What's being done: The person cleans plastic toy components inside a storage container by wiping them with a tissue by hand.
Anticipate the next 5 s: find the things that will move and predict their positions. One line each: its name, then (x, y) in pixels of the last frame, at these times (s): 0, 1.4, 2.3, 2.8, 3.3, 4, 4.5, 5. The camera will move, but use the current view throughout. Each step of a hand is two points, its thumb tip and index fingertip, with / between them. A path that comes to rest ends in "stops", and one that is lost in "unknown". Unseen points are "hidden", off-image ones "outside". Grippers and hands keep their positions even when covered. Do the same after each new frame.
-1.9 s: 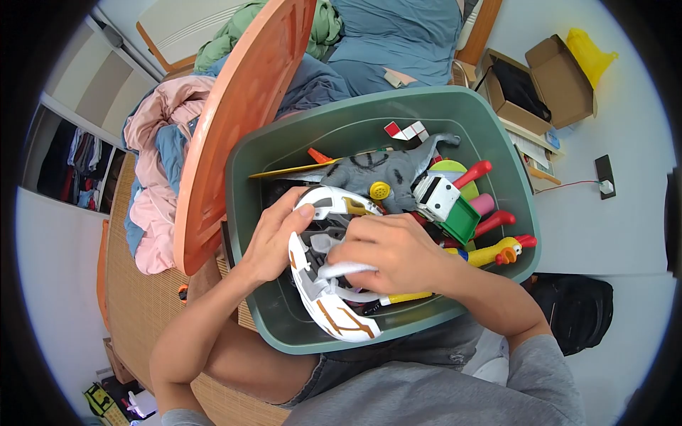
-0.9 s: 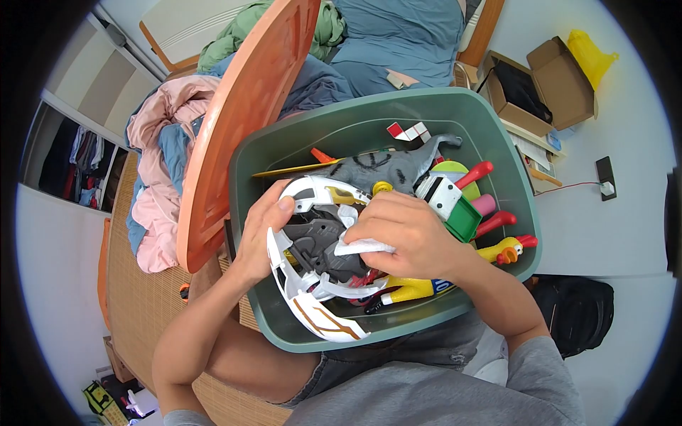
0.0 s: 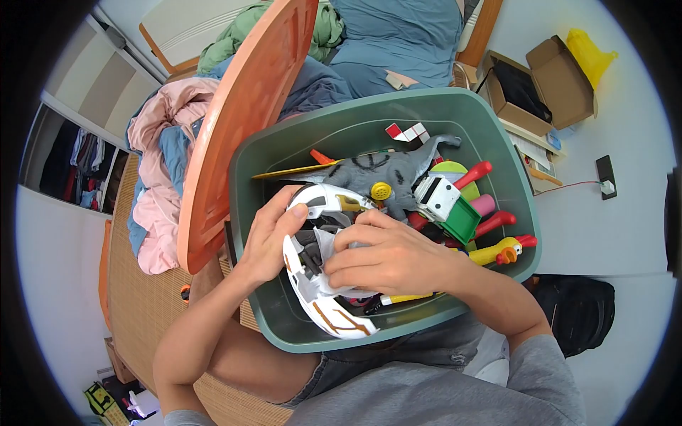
white, gold and gray plastic robot toy: (314, 256) (316, 254) (310, 246) (310, 236) (335, 228) (327, 267) (337, 266) (345, 283)
white tissue: (329, 253) (346, 239) (349, 251) (394, 189) (397, 180) (364, 230) (397, 201) (357, 239)
left hand: (302, 208)/(314, 196) (299, 205)/(314, 192) (282, 196)/(299, 186) (249, 180)/(292, 175) (224, 172)/(253, 147) (357, 281)/(333, 234) (337, 267)/(335, 233) (346, 277)/(354, 242)
right hand: (352, 287)/(337, 281) (368, 257)/(354, 251) (369, 265)/(354, 260) (403, 178)/(386, 159) (403, 169)/(390, 160) (363, 223)/(359, 215) (414, 208)/(421, 179) (363, 241)/(355, 226)

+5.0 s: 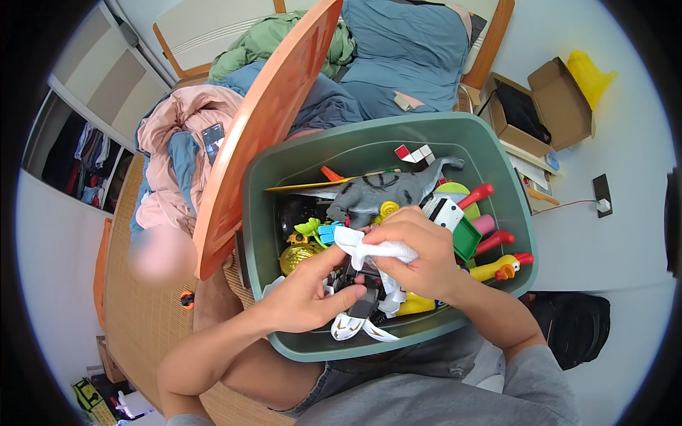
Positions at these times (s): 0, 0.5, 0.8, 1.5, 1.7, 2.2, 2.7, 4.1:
white tissue: (373, 252) (371, 248) (369, 256) (368, 251) (372, 243) (376, 233) (371, 235) (372, 241)
left hand: (360, 288)/(368, 256) (358, 281)/(363, 235) (352, 289)/(364, 251) (347, 283)/(357, 251) (352, 280)/(362, 251) (362, 263)/(372, 237) (359, 264)/(368, 236) (360, 268)/(364, 249)
right hand: (378, 255)/(372, 241) (376, 247)/(373, 229) (369, 261)/(361, 244) (370, 259)/(365, 236) (376, 244)/(368, 224) (373, 240)/(359, 217) (367, 241)/(352, 219) (371, 239)/(355, 229)

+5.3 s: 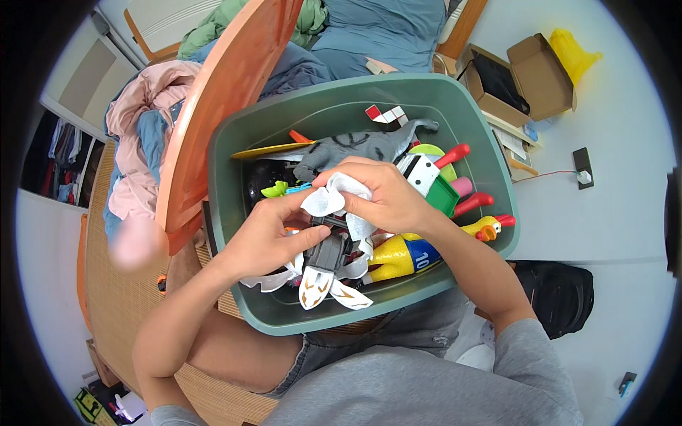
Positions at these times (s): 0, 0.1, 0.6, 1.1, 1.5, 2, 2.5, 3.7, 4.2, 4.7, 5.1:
white, gold and gray plastic robot toy: (326, 253) (326, 253) (333, 251) (339, 256) (336, 265) (329, 262) (324, 261) (323, 233) stops
white tissue: (341, 198) (343, 199) (349, 191) (390, 153) (366, 199) (356, 223) (364, 222) (362, 178) (355, 205) (353, 215) (351, 215)
left hand: (326, 231)/(333, 200) (326, 230)/(329, 198) (332, 232)/(332, 186) (329, 252)/(332, 216) (327, 257)/(332, 211) (320, 238)/(322, 191) (319, 233)/(323, 195) (316, 211)/(316, 190) (333, 232)/(319, 206) (335, 243)/(324, 209) (334, 243)/(323, 212)
right hand: (341, 198)/(322, 183) (345, 198)/(322, 184) (343, 201)/(324, 184) (387, 129)/(370, 131) (356, 211)/(347, 197) (367, 235)/(339, 227) (365, 253)/(351, 238) (338, 201)/(339, 165) (345, 174)/(320, 174) (335, 197)/(322, 192) (337, 204)/(323, 192)

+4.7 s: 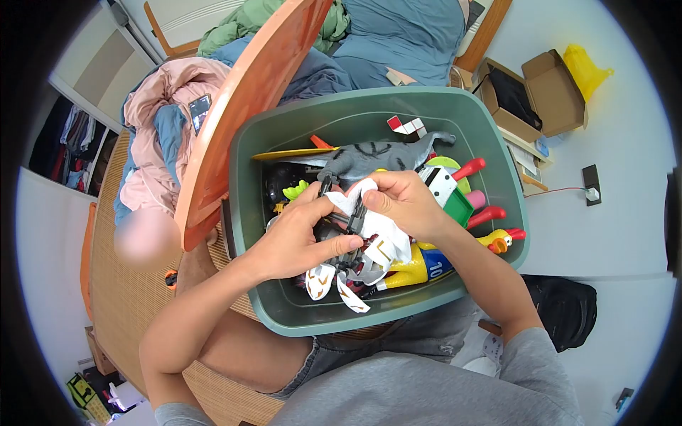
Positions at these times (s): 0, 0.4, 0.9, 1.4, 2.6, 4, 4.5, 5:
white, gold and gray plastic robot toy: (344, 239) (345, 241) (346, 240) (349, 235) (349, 242) (349, 240) (351, 238) (331, 232)
white tissue: (376, 222) (375, 221) (379, 227) (383, 224) (382, 231) (384, 236) (385, 218) (374, 217)
left hand: (358, 247)/(348, 214) (357, 247)/(347, 217) (357, 250)/(350, 219) (353, 246)/(343, 219) (356, 254)/(351, 223) (355, 252)/(348, 222) (354, 250)/(344, 226) (319, 191)/(325, 185)
right hand: (361, 203)/(347, 197) (362, 210)/(348, 197) (361, 216)/(348, 206) (361, 214)/(338, 191) (357, 204)/(343, 203) (355, 222)/(341, 205) (362, 185)/(350, 165) (358, 228)/(347, 204)

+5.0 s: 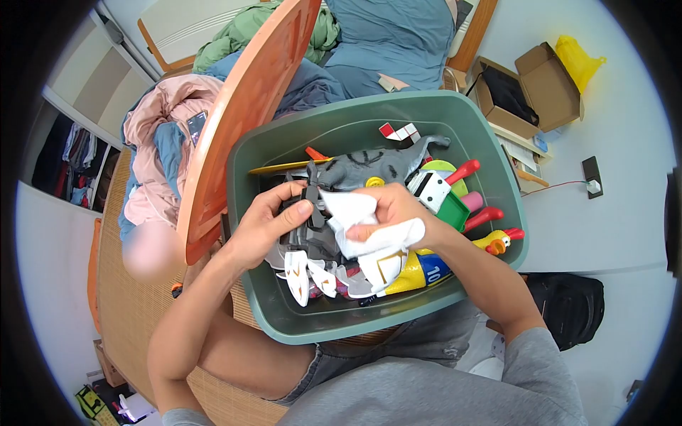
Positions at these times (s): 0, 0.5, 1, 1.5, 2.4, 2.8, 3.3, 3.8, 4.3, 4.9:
white, gold and gray plastic robot toy: (323, 243) (323, 255) (326, 246) (314, 217) (322, 230) (326, 228) (327, 217) (332, 232) (321, 231) (328, 230)
white tissue: (364, 226) (365, 244) (369, 227) (367, 198) (367, 224) (372, 225) (383, 211) (424, 178) (364, 237) (352, 248)
left hand: (308, 204)/(316, 197) (322, 223)/(323, 217) (321, 246)/(307, 211) (279, 170)/(285, 152) (317, 217)/(311, 190) (320, 219)/(312, 189) (299, 207)/(307, 178) (312, 225)/(306, 182) (313, 216)/(305, 183) (328, 206)/(313, 196)
right hand: (348, 238)/(338, 215) (341, 258)/(344, 219) (347, 213)/(345, 183) (348, 210)/(344, 186) (342, 224)/(341, 200) (348, 223)/(345, 190) (362, 188)/(364, 152) (440, 128)/(427, 114) (355, 227)/(352, 213) (348, 244)/(341, 232)

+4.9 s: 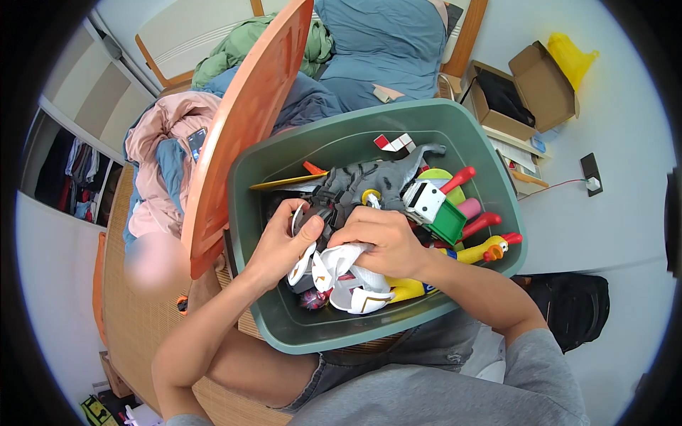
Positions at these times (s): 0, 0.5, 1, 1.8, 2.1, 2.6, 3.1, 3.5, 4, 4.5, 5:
white, gold and gray plastic robot toy: (325, 243) (324, 236) (324, 237) (322, 248) (320, 258) (321, 258) (321, 259) (321, 260) (322, 260) (329, 260) (318, 252)
white tissue: (347, 260) (359, 241) (354, 248) (354, 259) (356, 268) (358, 267) (354, 272) (357, 267) (357, 266) (380, 232) (413, 202)
left hand: (324, 220)/(310, 210) (308, 218)/(295, 205) (296, 212)/(296, 207) (308, 226)/(312, 204) (320, 246)/(312, 213) (319, 248)/(309, 219) (318, 252)/(310, 221) (318, 252)/(310, 220) (317, 253)/(308, 218) (314, 254)/(304, 218) (265, 252)/(258, 206)
right hand: (344, 257)/(336, 245) (352, 237)/(350, 217) (346, 248)/(337, 225) (342, 251)/(338, 232) (353, 264)/(331, 234) (351, 263)/(328, 236) (347, 270)/(328, 237) (350, 261)/(329, 235) (348, 260)/(328, 233) (377, 209)/(359, 203) (400, 181)/(386, 160)

